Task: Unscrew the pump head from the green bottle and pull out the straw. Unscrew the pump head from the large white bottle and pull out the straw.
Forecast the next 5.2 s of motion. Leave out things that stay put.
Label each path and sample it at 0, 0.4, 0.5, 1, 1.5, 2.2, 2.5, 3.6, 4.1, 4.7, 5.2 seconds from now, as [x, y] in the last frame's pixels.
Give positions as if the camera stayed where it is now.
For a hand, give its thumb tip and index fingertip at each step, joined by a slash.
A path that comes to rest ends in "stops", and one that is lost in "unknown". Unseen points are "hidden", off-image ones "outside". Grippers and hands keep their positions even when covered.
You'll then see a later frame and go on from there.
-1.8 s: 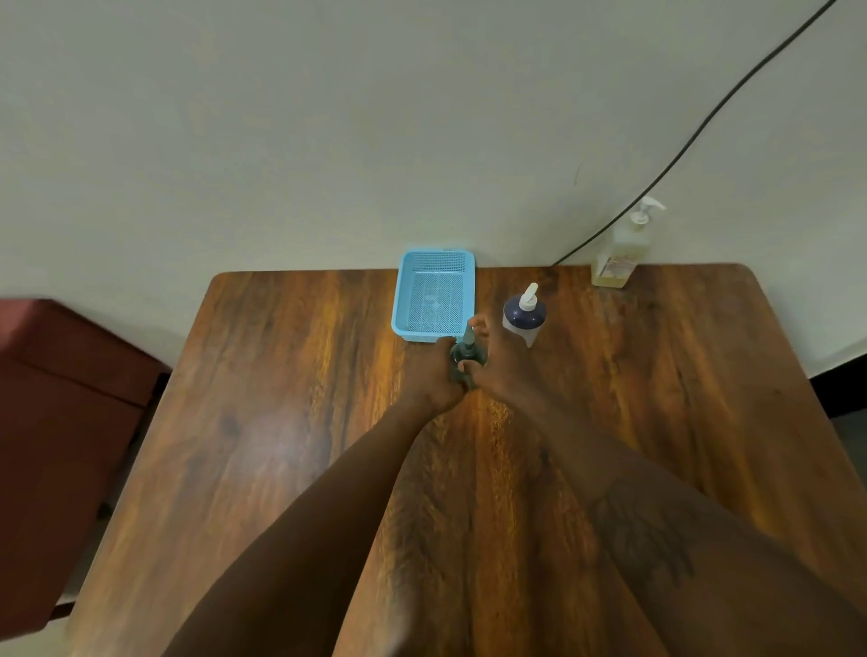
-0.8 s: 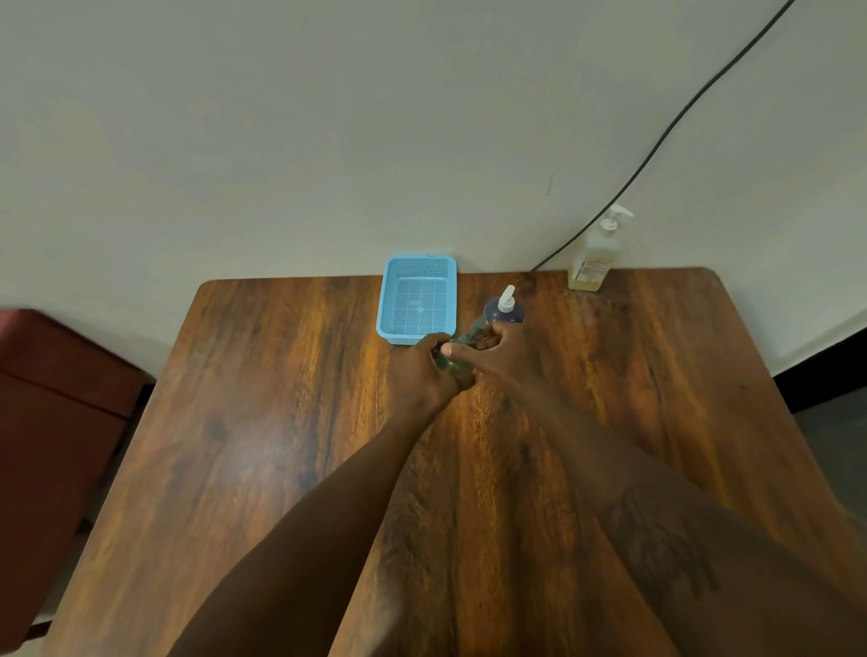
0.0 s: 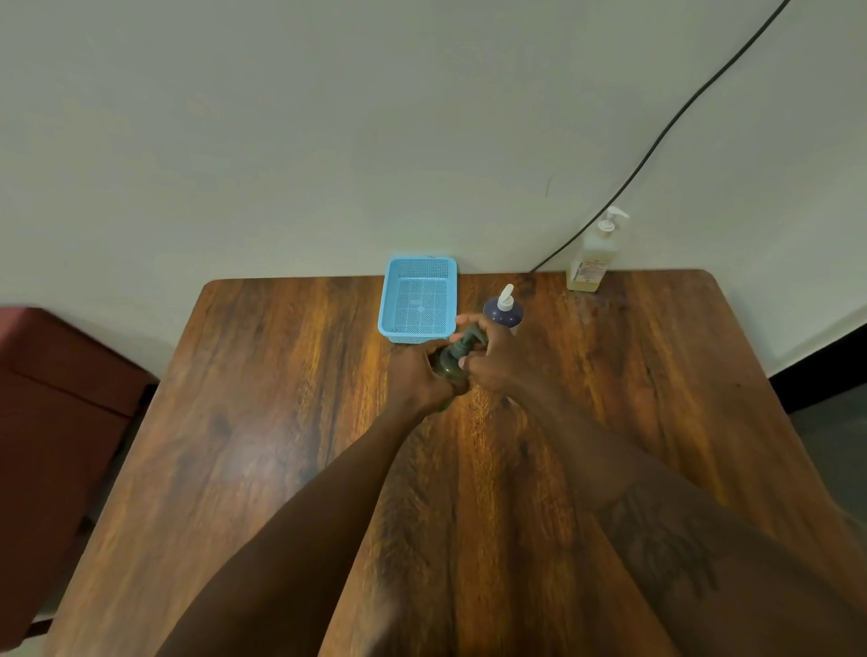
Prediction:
green bottle: [446, 364] [446, 368] [445, 368] [443, 368] [437, 373] [421, 381] [431, 389] [436, 399] [440, 396] hidden hidden
green pump head with yellow straw: [465, 344] [466, 346] [464, 348] [464, 347] [467, 356] [480, 359] [488, 383] [482, 417] [482, 418] [493, 430] [493, 430]
left hand: [470, 384]/[454, 349] [467, 391]/[458, 359] [465, 394]/[458, 362] [462, 393]/[454, 356] [448, 395]/[444, 364] [437, 396]/[420, 372] [448, 409]/[427, 378] [460, 418]/[429, 375] [465, 403]/[434, 362] [545, 331]/[520, 320] [614, 272]/[588, 238]
right hand: [458, 364]/[459, 320] [450, 361]/[459, 329] [453, 370]/[455, 319] [455, 369]/[452, 322] [457, 358]/[462, 345] [481, 363]/[491, 353] [475, 390]/[492, 384] [477, 427]/[487, 417] [477, 422]/[490, 413] [540, 328]/[565, 313] [610, 266]/[630, 260]

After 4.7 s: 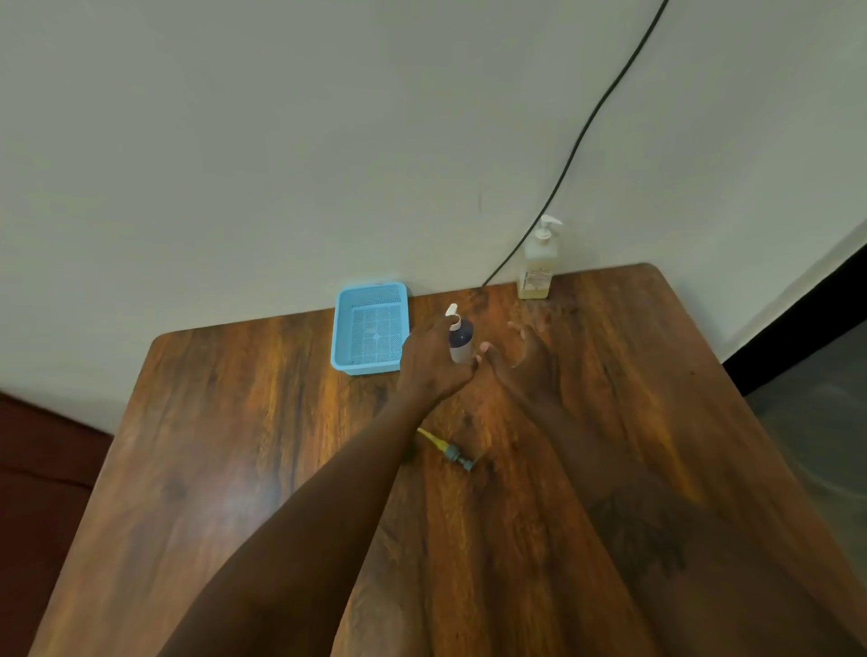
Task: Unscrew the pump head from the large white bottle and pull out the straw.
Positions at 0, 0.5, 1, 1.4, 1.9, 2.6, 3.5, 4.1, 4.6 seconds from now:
large white bottle: [538, 268] [538, 268] [548, 260] [542, 261] [541, 282] [541, 352] [500, 374] [490, 375] [487, 379]
white pump head with straw: [545, 230] [545, 230] [545, 230] [547, 229] [556, 243] [566, 282] [514, 305] [501, 309] [497, 318]
left hand: [487, 347]/[464, 338] [551, 279]/[523, 248] [556, 262]/[546, 246] [550, 261]/[542, 249] [566, 275]/[542, 249] [570, 339]/[551, 313] [518, 373]/[504, 343] [508, 374]/[494, 339] [508, 382]/[494, 343]
right hand: [485, 343]/[510, 324] [547, 273]/[567, 265] [550, 244]/[565, 233] [538, 239]/[547, 225] [547, 249]/[558, 241] [550, 294]/[559, 287] [494, 325]/[512, 309] [487, 328]/[503, 293] [494, 339]/[501, 286]

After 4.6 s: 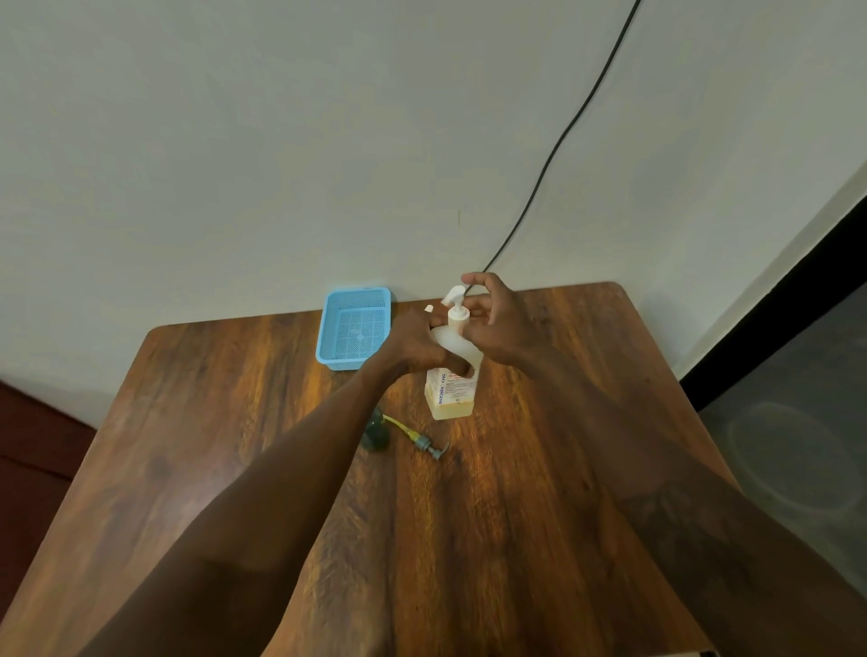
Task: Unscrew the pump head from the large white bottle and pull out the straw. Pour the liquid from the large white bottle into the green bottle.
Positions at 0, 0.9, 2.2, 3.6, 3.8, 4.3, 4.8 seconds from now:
green bottle: [375, 433] [375, 433] [375, 433] [368, 413] [364, 413] [357, 383] [344, 360]
large white bottle: [454, 373] [464, 378] [474, 394] [461, 398] [453, 401] [439, 378] [410, 337]
white pump head with straw: [458, 310] [526, 258] [532, 411] [531, 426] stops
left hand: [468, 370]/[458, 336] [482, 387]/[461, 346] [484, 406]/[468, 367] [389, 434]/[368, 385] [381, 433]/[362, 389] [385, 391]/[360, 358] [380, 373]/[354, 329]
right hand: [456, 329]/[464, 285] [523, 255]/[542, 234] [528, 420]/[540, 407] [444, 420]/[469, 370] [433, 415]/[462, 372] [414, 383]/[449, 339] [392, 358]/[412, 304]

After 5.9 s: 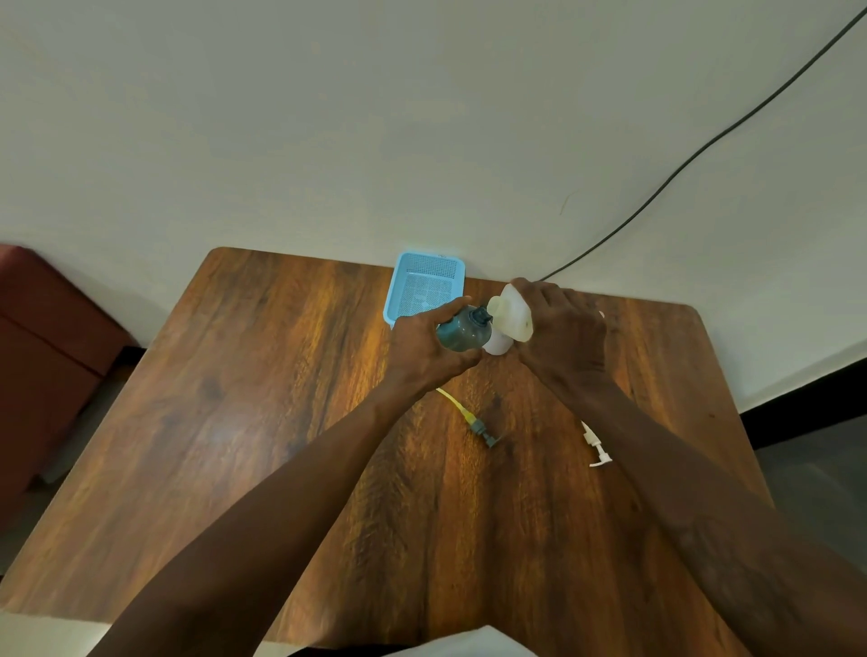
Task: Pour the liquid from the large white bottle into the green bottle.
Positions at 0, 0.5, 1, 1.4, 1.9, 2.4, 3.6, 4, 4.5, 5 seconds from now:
green bottle: [463, 331] [464, 333] [463, 333] [463, 332] [467, 331] [468, 330] [468, 333] [471, 335] [475, 340] [475, 344]
large white bottle: [531, 316] [535, 316] [535, 316] [536, 314] [535, 313] [535, 312] [542, 314] [546, 314] [552, 317] [552, 319]
left hand: [481, 351]/[463, 299] [484, 354]/[464, 300] [485, 354]/[464, 301] [484, 353]/[465, 300] [486, 352]/[465, 299] [486, 351]/[466, 298] [487, 355]/[464, 303] [488, 358]/[467, 305] [493, 363]/[471, 309] [494, 367]/[473, 314]
right hand: [510, 337]/[529, 285] [515, 338]/[528, 284] [517, 335]/[528, 283] [516, 338]/[527, 284] [515, 337]/[524, 282] [518, 335]/[525, 281] [523, 332]/[529, 283] [526, 331]/[534, 283] [531, 336]/[536, 288] [531, 338]/[537, 289]

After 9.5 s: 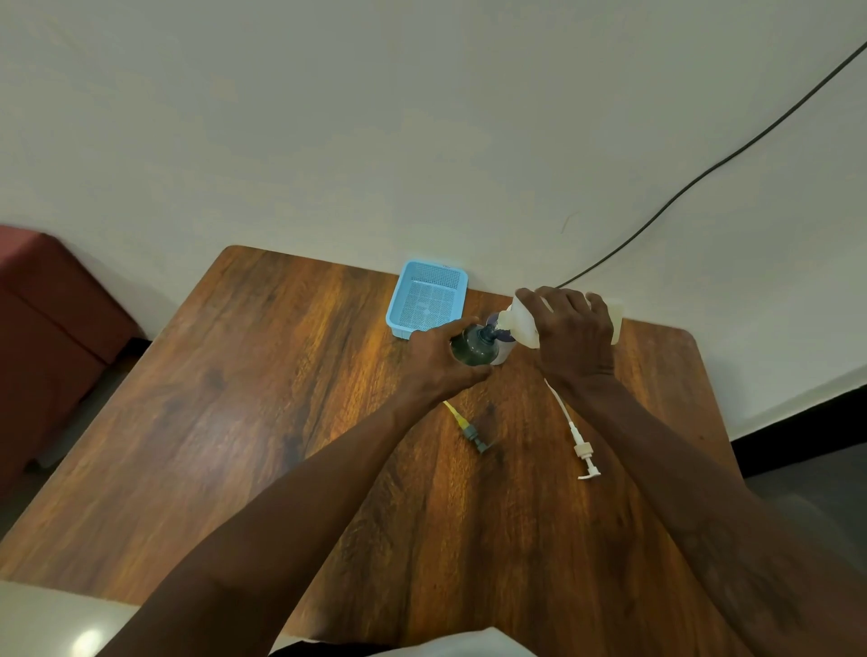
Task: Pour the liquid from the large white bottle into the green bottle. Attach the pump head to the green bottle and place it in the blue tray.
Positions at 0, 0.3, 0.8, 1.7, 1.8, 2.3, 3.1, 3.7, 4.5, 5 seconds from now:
green bottle: [475, 345] [475, 344] [477, 343] [477, 344] [479, 344] [482, 343] [490, 355] [499, 372] [464, 382] [408, 390]
large white bottle: [555, 321] [555, 320] [555, 319] [557, 318] [557, 318] [554, 322] [538, 362] [541, 374] [549, 368] [549, 368]
left hand: [495, 370]/[478, 327] [494, 368]/[477, 324] [493, 366]/[477, 321] [497, 367]/[478, 321] [497, 367]/[478, 321] [499, 364]/[482, 322] [510, 376]/[499, 336] [518, 392]/[495, 349] [481, 401]/[460, 360] [426, 408]/[405, 369]
right hand: [527, 337]/[535, 294] [527, 336]/[534, 294] [527, 335]/[534, 293] [530, 333]/[536, 292] [531, 332]/[537, 291] [534, 341]/[540, 294] [521, 362]/[561, 327] [542, 387]/[555, 345] [487, 374]/[499, 331] [458, 429]/[478, 397]

